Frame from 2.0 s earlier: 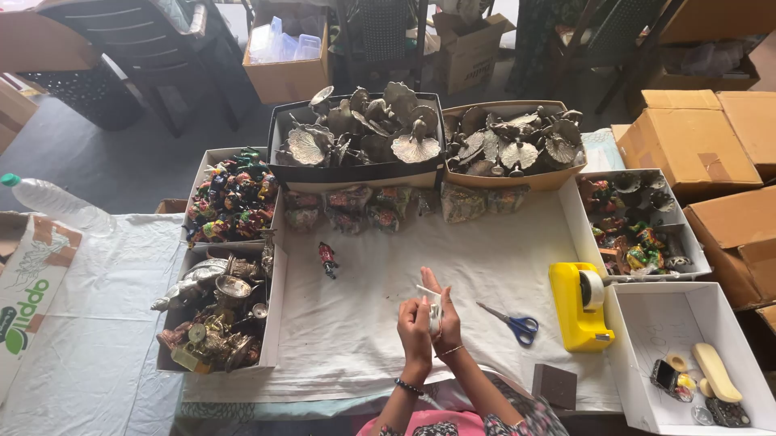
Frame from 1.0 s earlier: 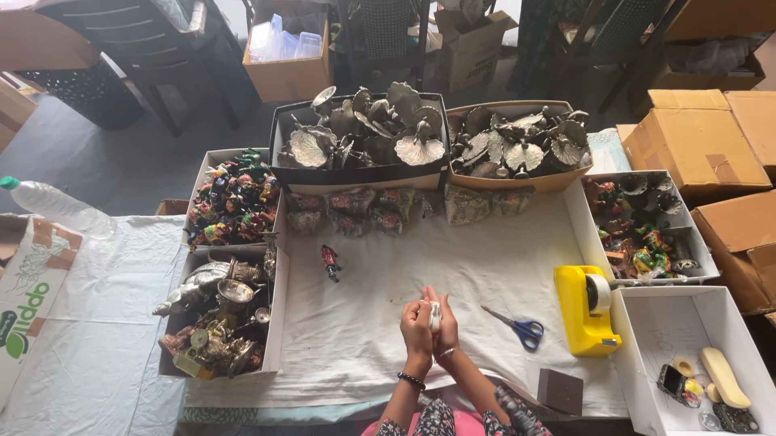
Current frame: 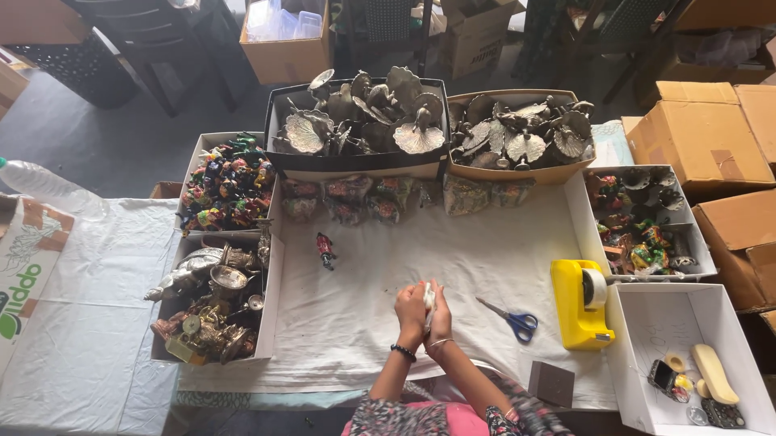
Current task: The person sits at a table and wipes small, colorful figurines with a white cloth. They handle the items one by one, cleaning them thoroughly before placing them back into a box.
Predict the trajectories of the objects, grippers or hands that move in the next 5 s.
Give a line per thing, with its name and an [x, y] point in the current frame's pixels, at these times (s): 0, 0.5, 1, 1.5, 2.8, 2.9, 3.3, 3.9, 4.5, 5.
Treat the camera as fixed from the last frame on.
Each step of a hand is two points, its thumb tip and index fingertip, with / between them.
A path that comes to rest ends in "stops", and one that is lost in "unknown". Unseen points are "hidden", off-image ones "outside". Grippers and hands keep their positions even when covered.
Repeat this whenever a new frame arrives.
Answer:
white cloth: [429, 298] [433, 285] [437, 289] [446, 273] [451, 289] [450, 290] [432, 281] [433, 279] [434, 298] [434, 288]
white, red and yellow rabbit figurine: hidden hidden hidden [425, 279] [436, 292] [437, 293] hidden hidden hidden hidden
left hand: [420, 281]/[423, 296] [424, 264]/[423, 278] [430, 264]/[420, 266] [418, 256]/[421, 260] [418, 273]/[443, 280] [420, 272]/[445, 277] [421, 268]/[425, 274] [427, 289]/[435, 284] [425, 288]/[432, 282] [423, 278]/[438, 275]
right hand: [445, 286]/[429, 279] [440, 274]/[417, 270] [445, 274]/[423, 273] [462, 250]/[436, 251] [464, 261]/[438, 256] [465, 264]/[441, 259] [438, 276]/[435, 260] [440, 281]/[437, 261] [444, 262]/[441, 245] [452, 262]/[443, 244]

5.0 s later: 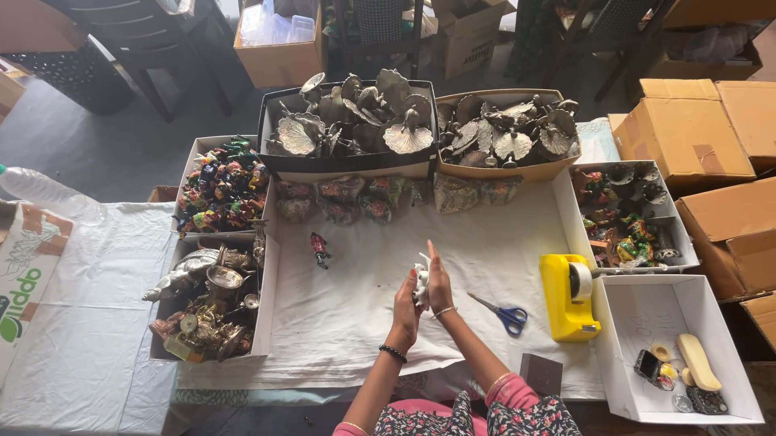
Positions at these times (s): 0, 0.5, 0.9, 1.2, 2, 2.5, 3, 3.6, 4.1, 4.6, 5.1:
white cloth: [422, 282] [424, 280] [429, 278] [425, 276] [415, 273] [415, 295] [417, 287] [416, 289] [409, 293] [416, 284] [420, 279]
white, red and yellow rabbit figurine: hidden hidden [422, 284] [418, 281] [416, 279] [412, 281] [413, 282] [411, 285] [404, 283] [410, 289] [414, 287]
left hand: [411, 273]/[426, 270] [411, 271]/[425, 270] [411, 273]/[430, 270] [407, 272]/[426, 265] [392, 275]/[407, 266] [398, 264]/[408, 275] [403, 267]/[414, 267] [401, 267]/[416, 277] [394, 268]/[406, 264] [403, 273]/[413, 280] [403, 272]/[417, 276]
right hand: [438, 256]/[431, 240] [443, 261]/[432, 247] [449, 259]/[435, 245] [447, 252]/[432, 238] [438, 250]/[420, 240] [427, 264]/[412, 253] [428, 258]/[407, 248] [429, 261]/[411, 252] [423, 268]/[417, 251] [430, 258]/[421, 245] [434, 259]/[427, 247]

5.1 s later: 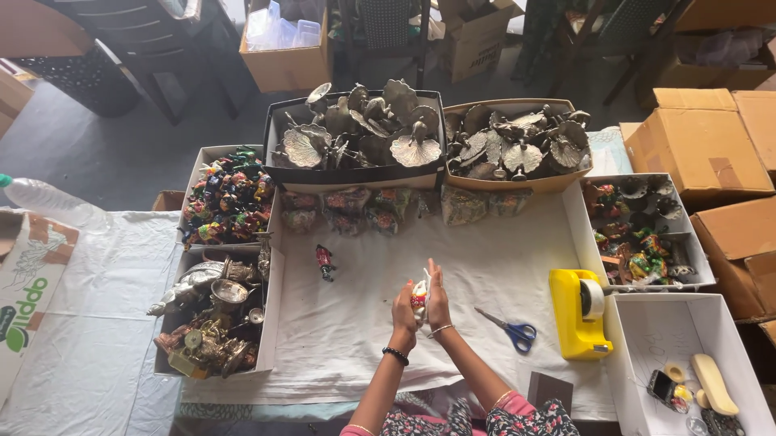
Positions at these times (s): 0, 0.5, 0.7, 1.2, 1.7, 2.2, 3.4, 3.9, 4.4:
white, red and yellow rabbit figurine: [418, 299] [418, 296] [417, 306] [413, 301] [415, 303] [418, 301] [410, 294] [402, 296] [409, 294]
left hand: [408, 284]/[421, 287] [396, 277]/[424, 282] [416, 280]/[422, 280] [407, 281]/[414, 285] [407, 275]/[418, 286] [410, 276]/[420, 287] [416, 294]/[405, 282] [414, 295]/[402, 291] [417, 301]/[401, 299]
right hand: [439, 272]/[432, 258] [445, 268]/[430, 257] [455, 265]/[434, 255] [456, 265]/[437, 262] [434, 276]/[434, 263] [432, 281]/[441, 257] [431, 289]/[419, 276] [427, 312]/[413, 282] [431, 304]/[415, 279]

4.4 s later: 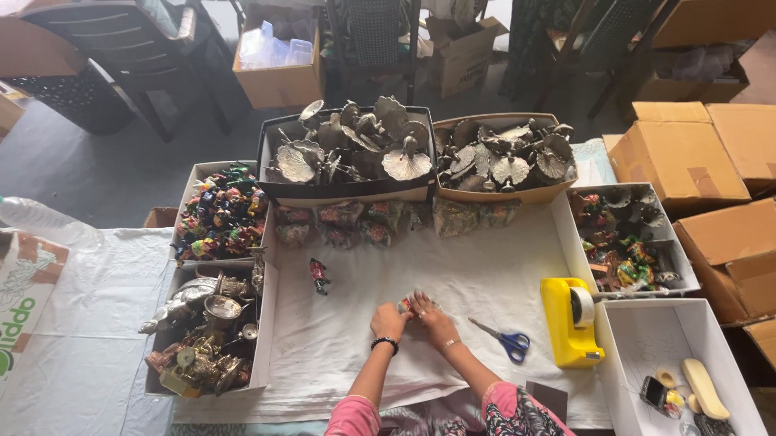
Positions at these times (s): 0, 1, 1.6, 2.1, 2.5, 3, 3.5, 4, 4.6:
white cloth: [413, 302] [420, 303] [418, 309] [420, 322] [439, 309] [415, 317] [414, 313] stops
white, red and yellow rabbit figurine: [404, 309] [410, 307] [414, 314] [417, 320] [420, 325] hidden hidden hidden hidden
left hand: [413, 316]/[396, 314] [405, 308]/[404, 304] [408, 315]/[409, 301] [406, 329]/[409, 307] [414, 335]/[410, 317] [413, 327]/[415, 328] [414, 323]/[407, 311] [412, 321]/[407, 310] [407, 316]/[406, 309]
right hand: [426, 318]/[410, 294] [427, 322]/[415, 311] [432, 323]/[419, 307] [430, 326]/[420, 313] [449, 318]/[444, 296] [424, 320]/[416, 311] [422, 312]/[414, 301] [422, 313]/[414, 302] [416, 316]/[414, 304]

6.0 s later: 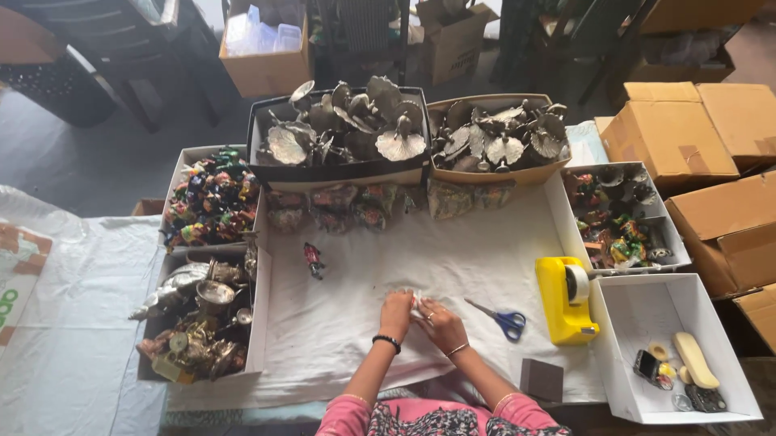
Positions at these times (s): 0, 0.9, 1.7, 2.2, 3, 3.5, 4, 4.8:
white cloth: [418, 303] [420, 294] [418, 302] [415, 296] [411, 289] [412, 288] [412, 288] [387, 285]
white, red and yellow rabbit figurine: hidden [425, 294] hidden hidden hidden hidden hidden [379, 282]
left hand: [410, 314]/[410, 296] [410, 296]/[410, 296] [407, 303]/[408, 304] [408, 304]/[409, 302] [412, 312]/[403, 288] [408, 303]/[404, 292] [414, 308]/[406, 293] [370, 274]/[397, 273]
right hand: [422, 317]/[419, 305] [421, 316]/[414, 310] [421, 314]/[416, 304] [421, 310]/[413, 302] [417, 303]/[410, 292] [419, 297]/[411, 291] [420, 300]/[413, 290] [390, 289]/[388, 275]

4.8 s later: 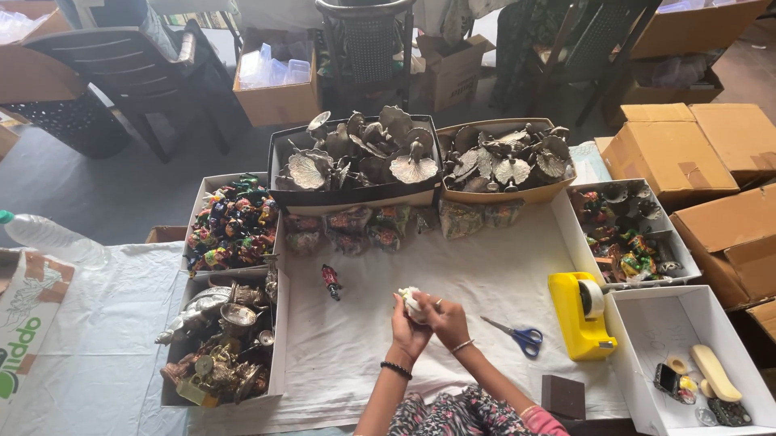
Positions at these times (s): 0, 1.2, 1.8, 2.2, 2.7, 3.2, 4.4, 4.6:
white cloth: [412, 303] [417, 308] [424, 309] [441, 305] [428, 287] [385, 325] [420, 334] [431, 333]
white, red and yellow rabbit figurine: [403, 300] [400, 307] [404, 314] [410, 317] [401, 327] [386, 344] hidden hidden
left hand: [393, 293]/[420, 291] [400, 306]/[411, 302] [417, 319]/[413, 304] [424, 325]/[417, 308] [386, 319]/[400, 312] [369, 326]/[391, 317] [406, 323]/[414, 319] [416, 321]/[424, 320]
right hand: [416, 306]/[413, 293] [424, 318]/[422, 302] [435, 320]/[433, 312] [465, 297]/[454, 299] [439, 310]/[433, 292] [391, 346]/[390, 323] unknown

